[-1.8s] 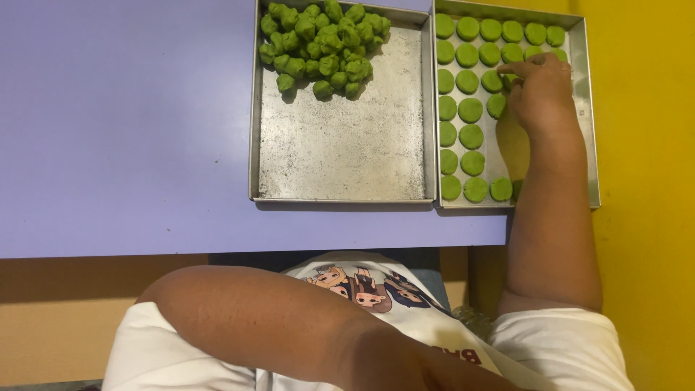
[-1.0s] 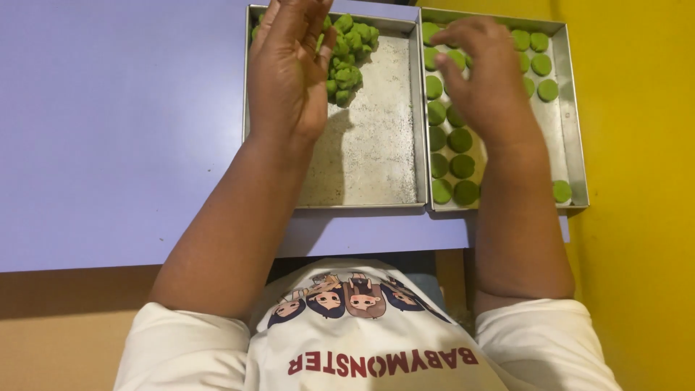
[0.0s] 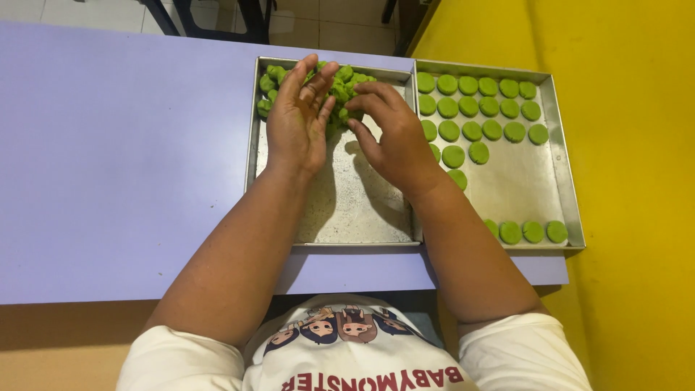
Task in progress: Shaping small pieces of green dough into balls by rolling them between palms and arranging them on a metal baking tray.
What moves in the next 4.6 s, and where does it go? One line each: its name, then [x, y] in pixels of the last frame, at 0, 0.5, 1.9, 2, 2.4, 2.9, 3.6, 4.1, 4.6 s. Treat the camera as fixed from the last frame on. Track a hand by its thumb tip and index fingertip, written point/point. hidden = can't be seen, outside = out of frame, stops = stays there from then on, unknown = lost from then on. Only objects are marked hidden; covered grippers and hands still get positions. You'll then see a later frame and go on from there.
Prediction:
small green dough piece: [344, 115] hidden hidden [327, 121] [327, 124] hidden hidden [335, 120] [334, 122]
left hand: [301, 67]/[315, 57] [269, 59]/[330, 34] [283, 63]/[349, 37] [255, 58]/[324, 19] [270, 59]/[338, 28] [256, 63]/[317, 24] [292, 65]/[358, 46] [282, 61]/[351, 38] [269, 59]/[332, 24]
right hand: [351, 120]/[349, 109] [308, 183]/[284, 140] [320, 169]/[307, 120] [332, 148]/[324, 103] [333, 148]/[325, 109] [328, 166]/[320, 131] [328, 157]/[321, 108] [337, 142]/[334, 98] [341, 147]/[335, 109]

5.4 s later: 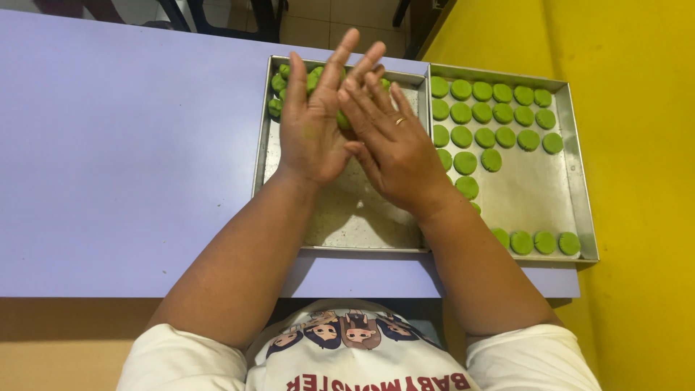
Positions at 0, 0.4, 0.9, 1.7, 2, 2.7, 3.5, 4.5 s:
left hand: [289, 57]/[355, 29] [306, 60]/[364, 42] [280, 57]/[348, 27] [308, 61]/[370, 44] [288, 61]/[347, 35] [284, 59]/[349, 30] [296, 61]/[361, 39] [265, 57]/[327, 22]
right hand: [346, 144]/[343, 97] [342, 149]/[335, 103] [348, 142]/[346, 102] [334, 161]/[328, 114] [327, 187]/[309, 152] [347, 147]/[339, 112] [337, 157]/[325, 118] [341, 157]/[334, 123]

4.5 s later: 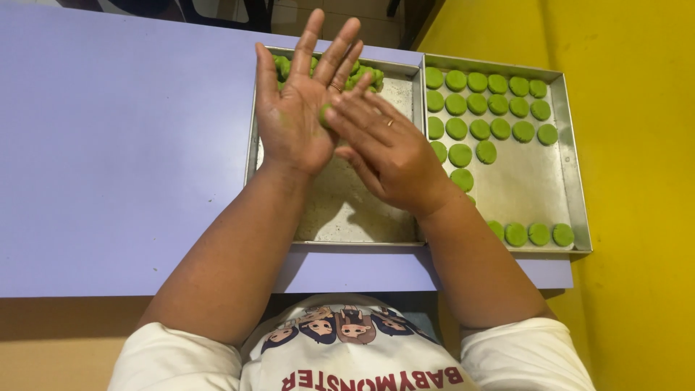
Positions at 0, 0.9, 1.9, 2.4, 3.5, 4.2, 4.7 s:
left hand: [256, 47]/[320, 11] [259, 41]/[321, 8] [305, 48]/[368, 32] [298, 47]/[358, 30] [280, 45]/[344, 20] [264, 41]/[327, 10] [269, 42]/[332, 13]
right hand: [336, 151]/[329, 116] [326, 169]/[314, 135] [317, 168]/[307, 120] [329, 148]/[326, 95] [318, 176]/[302, 139] [340, 141]/[339, 101] [324, 169]/[312, 134]

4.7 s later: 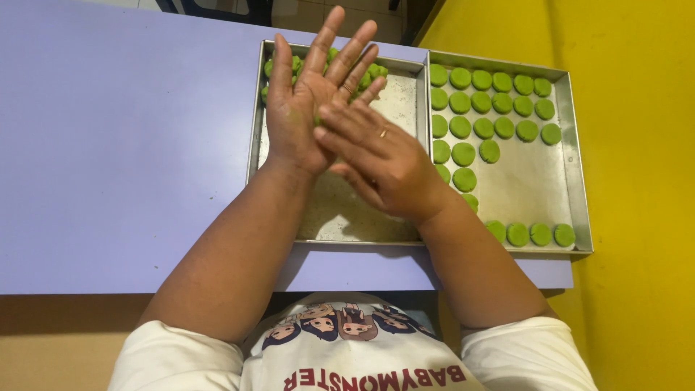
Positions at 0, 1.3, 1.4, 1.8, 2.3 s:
left hand: [275, 39]/[340, 10] [293, 43]/[355, 19] [310, 45]/[373, 29] [273, 42]/[343, 10] [271, 37]/[344, 2]
right hand: [330, 169]/[318, 134] [324, 176]/[308, 137] [327, 158]/[320, 110] [341, 153]/[335, 99] [339, 153]/[322, 115]

